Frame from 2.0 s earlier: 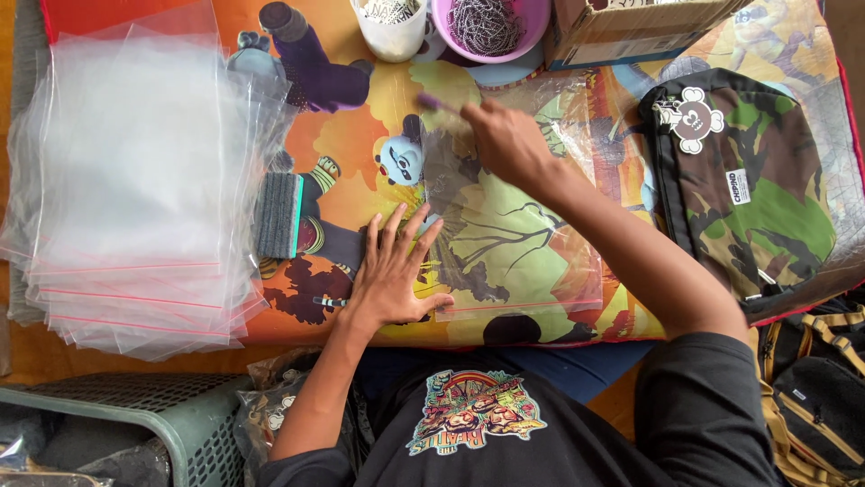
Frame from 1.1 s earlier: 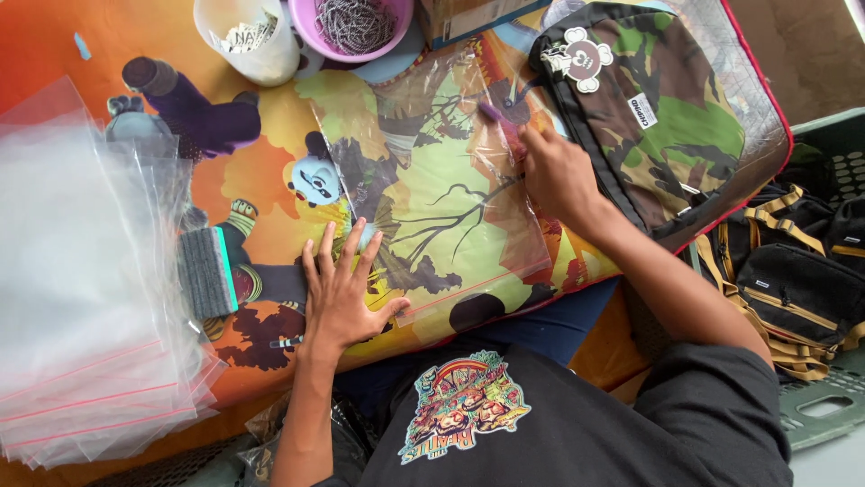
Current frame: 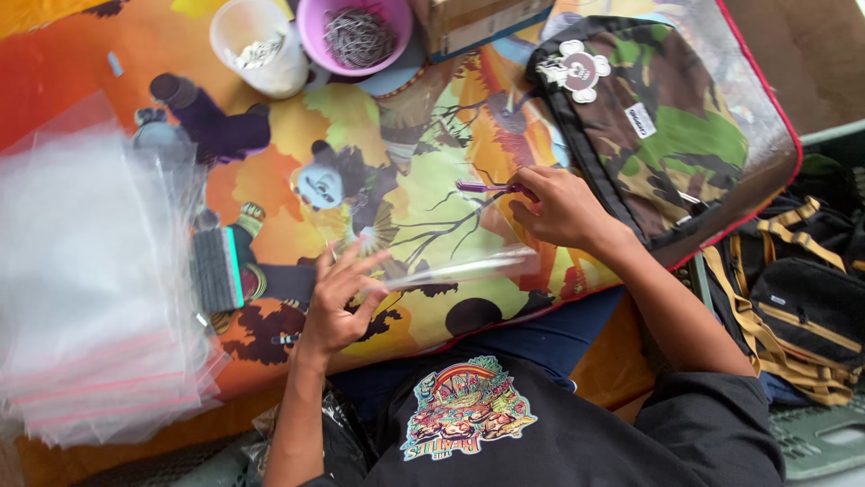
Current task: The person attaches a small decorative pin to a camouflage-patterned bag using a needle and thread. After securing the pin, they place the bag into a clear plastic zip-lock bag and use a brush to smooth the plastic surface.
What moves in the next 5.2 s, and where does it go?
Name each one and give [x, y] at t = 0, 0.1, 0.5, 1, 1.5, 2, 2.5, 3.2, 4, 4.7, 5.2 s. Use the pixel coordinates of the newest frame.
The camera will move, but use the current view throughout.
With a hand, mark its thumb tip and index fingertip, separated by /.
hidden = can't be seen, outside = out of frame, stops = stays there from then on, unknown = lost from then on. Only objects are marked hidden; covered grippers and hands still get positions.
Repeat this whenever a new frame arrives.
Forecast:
purple toothbrush: [497, 188] [499, 196] [539, 184] [516, 203] [493, 167] [412, 228] [411, 245] [412, 264] [361, 138] [381, 136] [419, 109]
clear zip-lock bag: [426, 223] [415, 236] [453, 239] [416, 220] [416, 200] [420, 193] stops
left hand: [395, 290]/[392, 290] [358, 285]/[373, 310] [298, 189]/[330, 191] [357, 238]/[345, 204] [367, 233]/[360, 203] [361, 240]/[365, 213] [358, 239]/[364, 213] [360, 254]/[353, 207] [398, 303]/[343, 229] [395, 305]/[360, 231] [390, 291]/[377, 241]
right hand: [510, 208]/[523, 194] [500, 216]/[497, 201] [616, 201]/[505, 216] [502, 229]/[504, 230] [498, 185]/[498, 164] [434, 233]/[428, 230] [442, 251]/[420, 250] [439, 270]/[430, 270] [381, 152]/[367, 141] [395, 147]/[391, 141] [435, 123]/[429, 117]

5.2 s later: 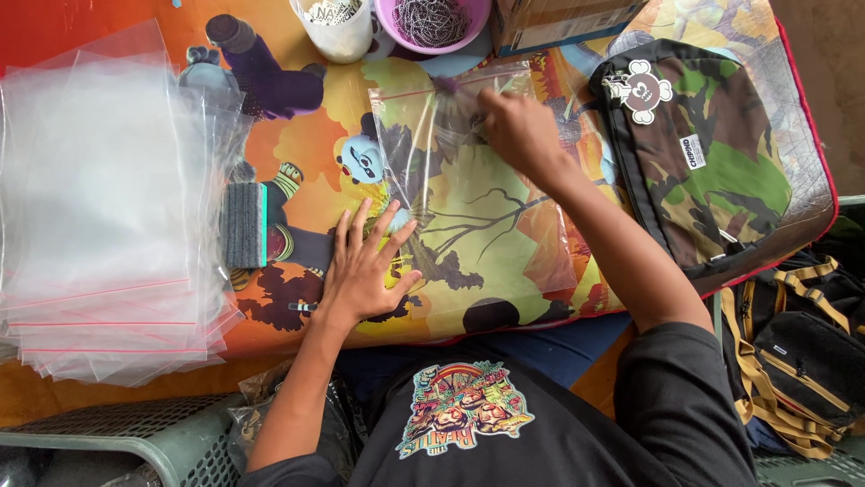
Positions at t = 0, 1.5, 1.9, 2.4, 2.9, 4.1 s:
purple toothbrush: [476, 99] [466, 230] [541, 191] [539, 235] [531, 286] [491, 328]
right hand: [489, 116]/[484, 109] [486, 251]/[467, 232] [549, 217]/[543, 192] [542, 259]/[545, 238] [540, 307]/[533, 305] [504, 339]/[494, 333]

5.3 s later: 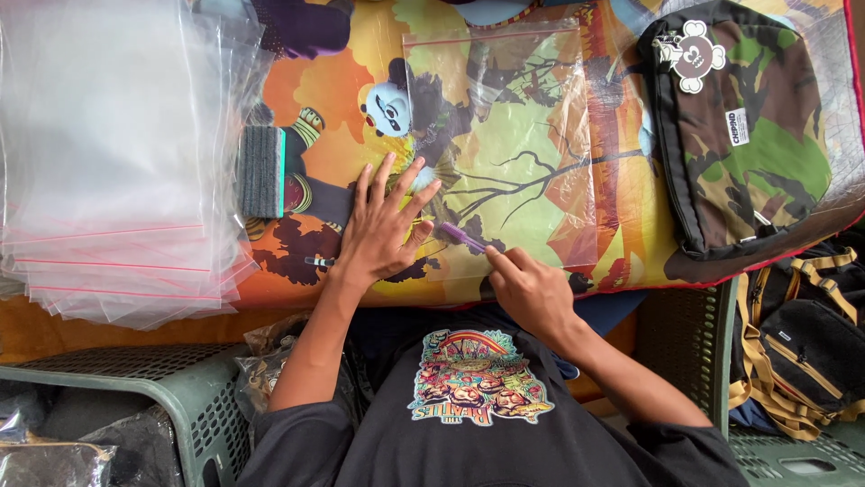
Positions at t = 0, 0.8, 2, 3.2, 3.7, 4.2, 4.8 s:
purple toothbrush: [481, 248] [462, 215] [497, 229] [568, 241] [506, 240] [490, 223] [480, 203]
left hand: [433, 225]/[440, 183] [448, 256]/[438, 172] stops
right hand: [499, 271]/[486, 253] [489, 222]/[480, 232] [515, 257]/[497, 238] [574, 267]/[568, 261] [514, 265]/[507, 257] [506, 251]/[488, 228] [500, 225]/[479, 211]

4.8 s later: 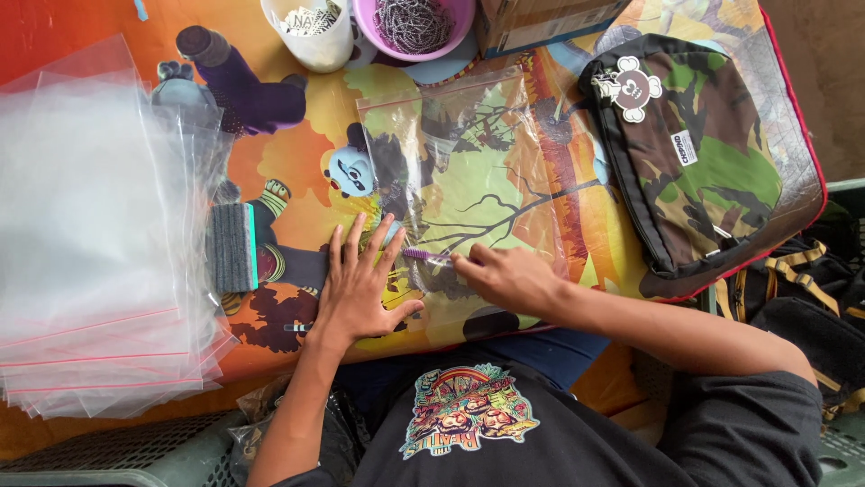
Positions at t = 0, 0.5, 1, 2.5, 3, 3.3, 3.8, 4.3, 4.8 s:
purple toothbrush: [449, 260] [457, 223] [420, 115] [429, 162] [531, 69] [521, 66] stops
clear zip-lock bag: [462, 192] [462, 192] [462, 192] [462, 192] [462, 192] [466, 219] [489, 206] [461, 197] [458, 191]
left hand: [426, 307]/[405, 230] [426, 311]/[391, 222] [429, 316]/[391, 226] [429, 316]/[411, 237] [420, 301]/[424, 250] [423, 295]/[431, 283] [366, 187]/[387, 191] [464, 301]/[462, 286] [464, 293]/[449, 293]
right hand: [474, 272]/[452, 261] [484, 244]/[457, 224] [436, 134]/[434, 125] [437, 164]/[440, 168] [544, 69]/[532, 63] [527, 131]/[519, 113] [574, 259]/[526, 269] [530, 238]/[531, 240] [533, 228]/[561, 196]

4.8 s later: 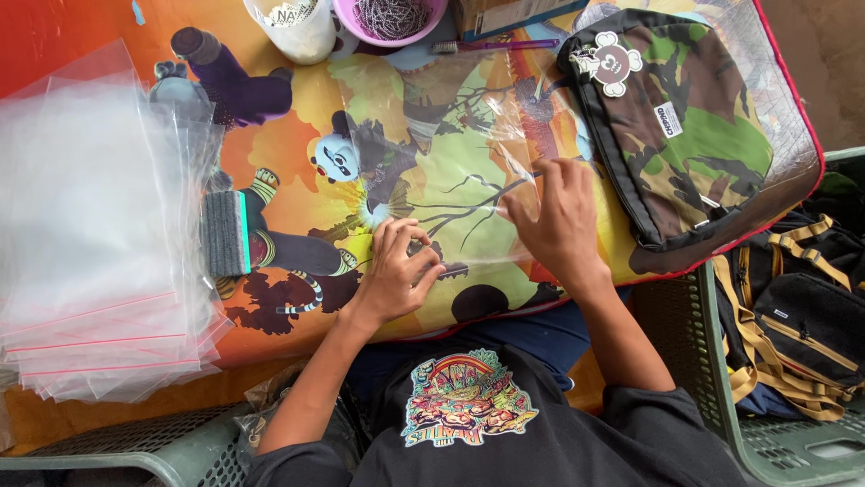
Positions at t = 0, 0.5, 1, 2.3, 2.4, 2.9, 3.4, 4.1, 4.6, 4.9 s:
clear zip-lock bag: [439, 169] [431, 152] [434, 155] [407, 147] stops
camouflage pouch with tag: [666, 124] [666, 124] [666, 124] [649, 211] [644, 228] [614, 265] [554, 234] [487, 204] [457, 191] [455, 194]
left hand: [444, 265]/[430, 267] [444, 253]/[429, 236] [436, 280]/[402, 243] [631, 200]/[584, 163] [611, 260]/[567, 215] [580, 242]/[590, 227] [505, 183]/[533, 198] [451, 175]/[434, 160] [455, 170]/[456, 174] [467, 170]/[466, 166]
right hand: [509, 197]/[533, 163] [496, 207]/[497, 207] [507, 259]/[515, 215] [723, 233]/[714, 236] [707, 263]/[688, 263] [673, 298]/[655, 287] [642, 265]/[648, 241] [572, 214]/[578, 185] [496, 247]/[508, 202] [452, 262]/[493, 211]

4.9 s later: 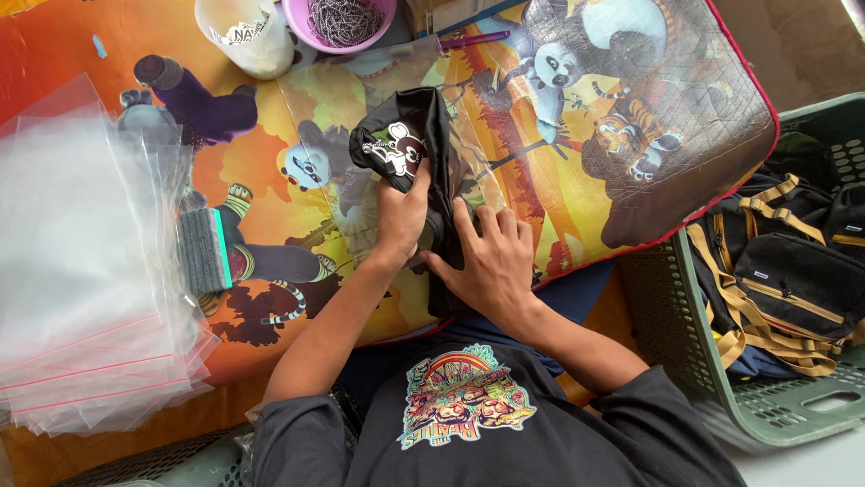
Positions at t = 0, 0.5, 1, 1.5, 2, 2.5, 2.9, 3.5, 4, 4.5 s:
clear zip-lock bag: [376, 152] [376, 152] [392, 157] [391, 133] [376, 131] [346, 137] [374, 134] [380, 139] [390, 154] [394, 163]
camouflage pouch with tag: [426, 189] [481, 189] [516, 241] [509, 273] [488, 245] [443, 221] [430, 201] [419, 216] stops
left hand: [430, 163]/[429, 160] [430, 218]/[429, 219] [414, 243]/[411, 245] [400, 215]/[403, 217] [420, 213]/[424, 216] [401, 200]/[399, 202] [428, 228]/[430, 233] [395, 226]/[393, 226] [412, 272]/[381, 233] [428, 337]/[391, 259]
right hand: [425, 253]/[458, 199] [508, 222]/[502, 192] [552, 269]/[541, 245] [547, 286]/[531, 267] [518, 265]/[511, 238] [472, 252]/[463, 223] [468, 234]/[471, 214] [467, 204]/[487, 177] [490, 212]/[503, 196] [504, 312]/[483, 202]

